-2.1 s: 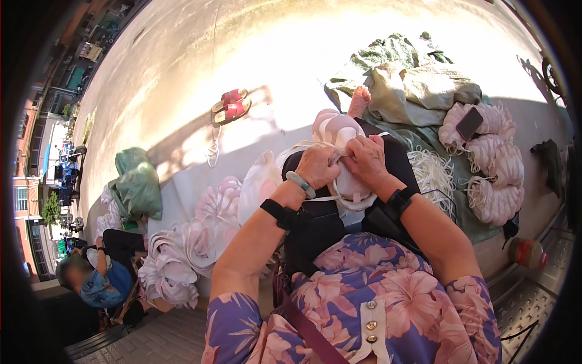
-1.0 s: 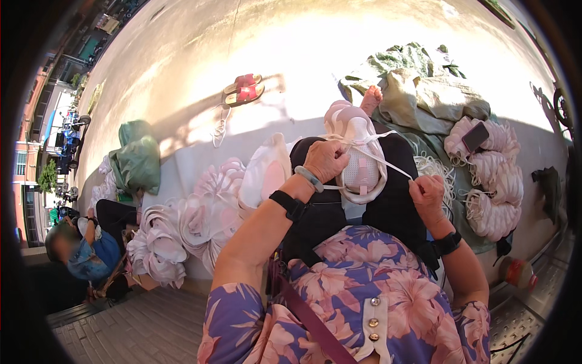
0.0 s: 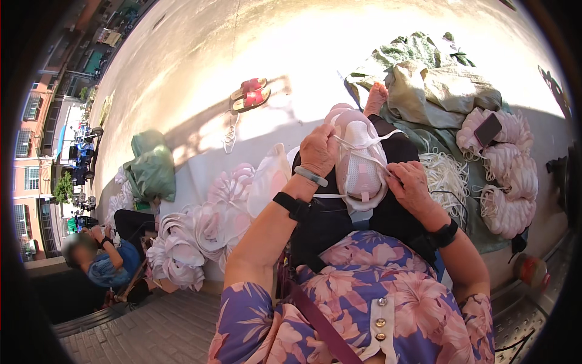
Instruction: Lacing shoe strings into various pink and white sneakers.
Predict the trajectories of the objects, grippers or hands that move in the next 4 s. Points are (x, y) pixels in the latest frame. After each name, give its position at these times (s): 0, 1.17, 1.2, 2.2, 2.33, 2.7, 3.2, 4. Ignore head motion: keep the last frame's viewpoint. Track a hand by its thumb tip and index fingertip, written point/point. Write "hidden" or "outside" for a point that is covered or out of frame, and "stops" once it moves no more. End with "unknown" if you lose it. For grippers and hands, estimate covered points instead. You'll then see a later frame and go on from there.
pink and white sneaker upper: (361, 166) (366, 162) (365, 163) (377, 167) (381, 166) (383, 162) (387, 165) (369, 177)
white shoelace: (364, 155) (371, 176) (370, 178) (371, 151) (372, 152) (371, 149) (376, 147) (315, 156)
left hand: (330, 137)/(332, 129) (358, 170)/(345, 161) (356, 172)/(345, 163) (366, 152)/(360, 153) (368, 153)/(361, 154) (369, 153)/(360, 156) (368, 154)/(363, 154) (170, 223)/(176, 227)
right hand: (390, 177)/(390, 170) (411, 215)/(415, 211) (406, 210)/(410, 206) (376, 158)/(377, 150) (377, 157)/(377, 151) (378, 159)/(376, 153) (382, 166)/(386, 165) (370, 159)/(374, 162)

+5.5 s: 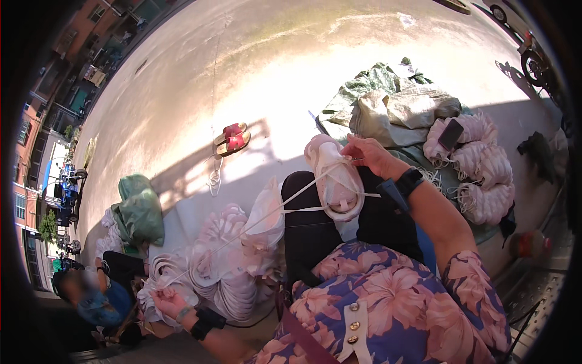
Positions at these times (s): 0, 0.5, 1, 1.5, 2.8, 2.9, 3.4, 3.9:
pink and white sneaker upper: (338, 181) (334, 173) (334, 173) (334, 173) (334, 173) (334, 173) (334, 173) (328, 172)
white shoelace: (305, 188) (319, 178) (361, 160) (324, 175) (340, 184) (363, 175) (336, 195) (334, 182)
left hand: (149, 290)/(157, 292) (194, 242)/(194, 241) (278, 167)/(275, 161) (313, 181)/(308, 170) (354, 195)/(353, 184) (358, 198)/(357, 203) (373, 229)/(364, 231) (376, 220)/(369, 221)
right hand: (349, 136)/(349, 151) (372, 204)/(367, 193) (541, 134)/(533, 116) (341, 172)/(334, 179) (344, 172)/(342, 171) (385, 134)/(379, 142) (401, 165)/(406, 163) (347, 163)/(346, 160)

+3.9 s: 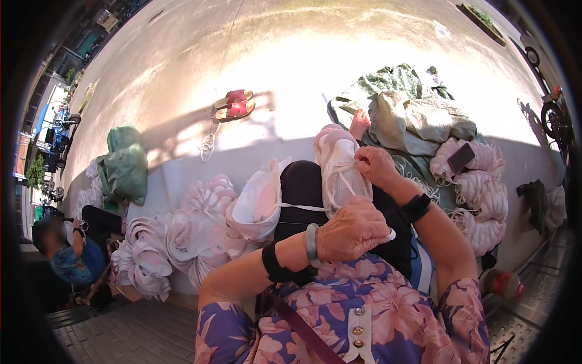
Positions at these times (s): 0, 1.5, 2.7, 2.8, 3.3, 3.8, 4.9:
pink and white sneaker upper: (346, 175) (350, 175) (353, 176) (355, 175) (362, 175) (356, 177) (363, 180)
right hand: (359, 163)/(358, 159) (356, 161)/(358, 164) (368, 155)/(366, 152) (373, 152)/(374, 152) (365, 159)/(366, 159) (357, 157)/(362, 155) (366, 151)/(371, 145)

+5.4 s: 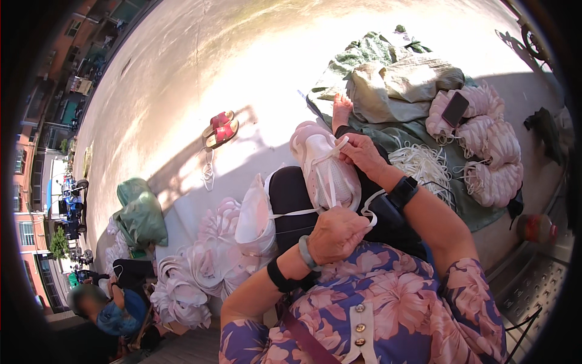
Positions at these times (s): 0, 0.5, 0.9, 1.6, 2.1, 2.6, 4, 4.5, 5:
white shoelace: (329, 177) (329, 176) (328, 182) (335, 197) (333, 195) (335, 196) (324, 172) (333, 185) (338, 199)
left hand: (364, 230)/(367, 225) (360, 228)/(359, 225) (362, 243)/(361, 245) (373, 238)/(370, 237) (367, 241)/(364, 238) (368, 242)/(362, 240) (353, 207)/(348, 209) (374, 227)/(362, 228) (381, 254)/(377, 254)
right hand: (339, 141)/(338, 148) (332, 155)/(334, 154) (334, 155)/(339, 156) (331, 169)/(326, 162) (325, 163)/(328, 161) (328, 160)/(328, 158) (339, 172)/(343, 142) (321, 140)/(337, 139) (319, 148)/(332, 141)

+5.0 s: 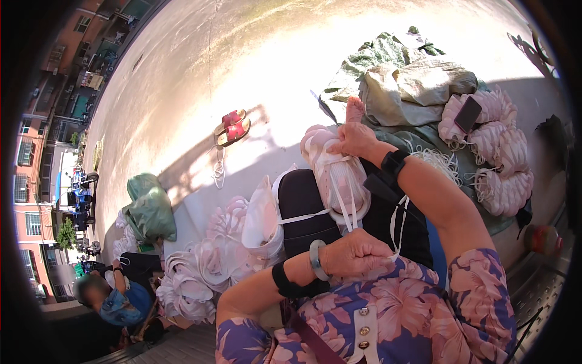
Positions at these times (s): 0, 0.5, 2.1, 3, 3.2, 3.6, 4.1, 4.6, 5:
white shoelace: (347, 205) (345, 227) (350, 208) (341, 198) (342, 178) (342, 172) (344, 174) (338, 171) (347, 169)
left hand: (387, 263)/(383, 262) (378, 299)/(374, 296) (388, 285)/(390, 281) (353, 277)/(355, 271) (292, 242)/(300, 240) (258, 188)/(254, 188) (325, 180)/(323, 171) (270, 192)/(267, 185) (201, 207)/(201, 204)
right hand: (331, 151)/(344, 144) (332, 149)/(348, 145) (343, 196)/(341, 185) (389, 210)/(388, 209) (441, 193)/(441, 190) (406, 179)/(405, 169) (376, 181)/(376, 178) (444, 173)/(444, 171) (502, 165)/(502, 165)

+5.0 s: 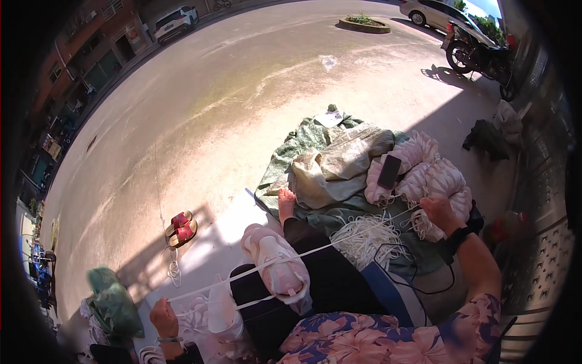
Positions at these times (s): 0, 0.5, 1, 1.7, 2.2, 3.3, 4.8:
white shoelace: (280, 259) (278, 266) (281, 262) (274, 257) (271, 259) (256, 282) (261, 264)
left hand: (167, 303)/(166, 300) (159, 299)/(163, 304) (266, 276)/(269, 284) (255, 267)/(262, 272) (236, 265)/(250, 267) (229, 272)/(246, 264) (261, 264)/(262, 268)
right hand: (424, 205)/(425, 205) (413, 195)/(413, 201) (298, 261)/(301, 268) (293, 250)/(295, 253) (293, 252)/(295, 249) (270, 291)/(272, 295) (282, 269)/(279, 264)

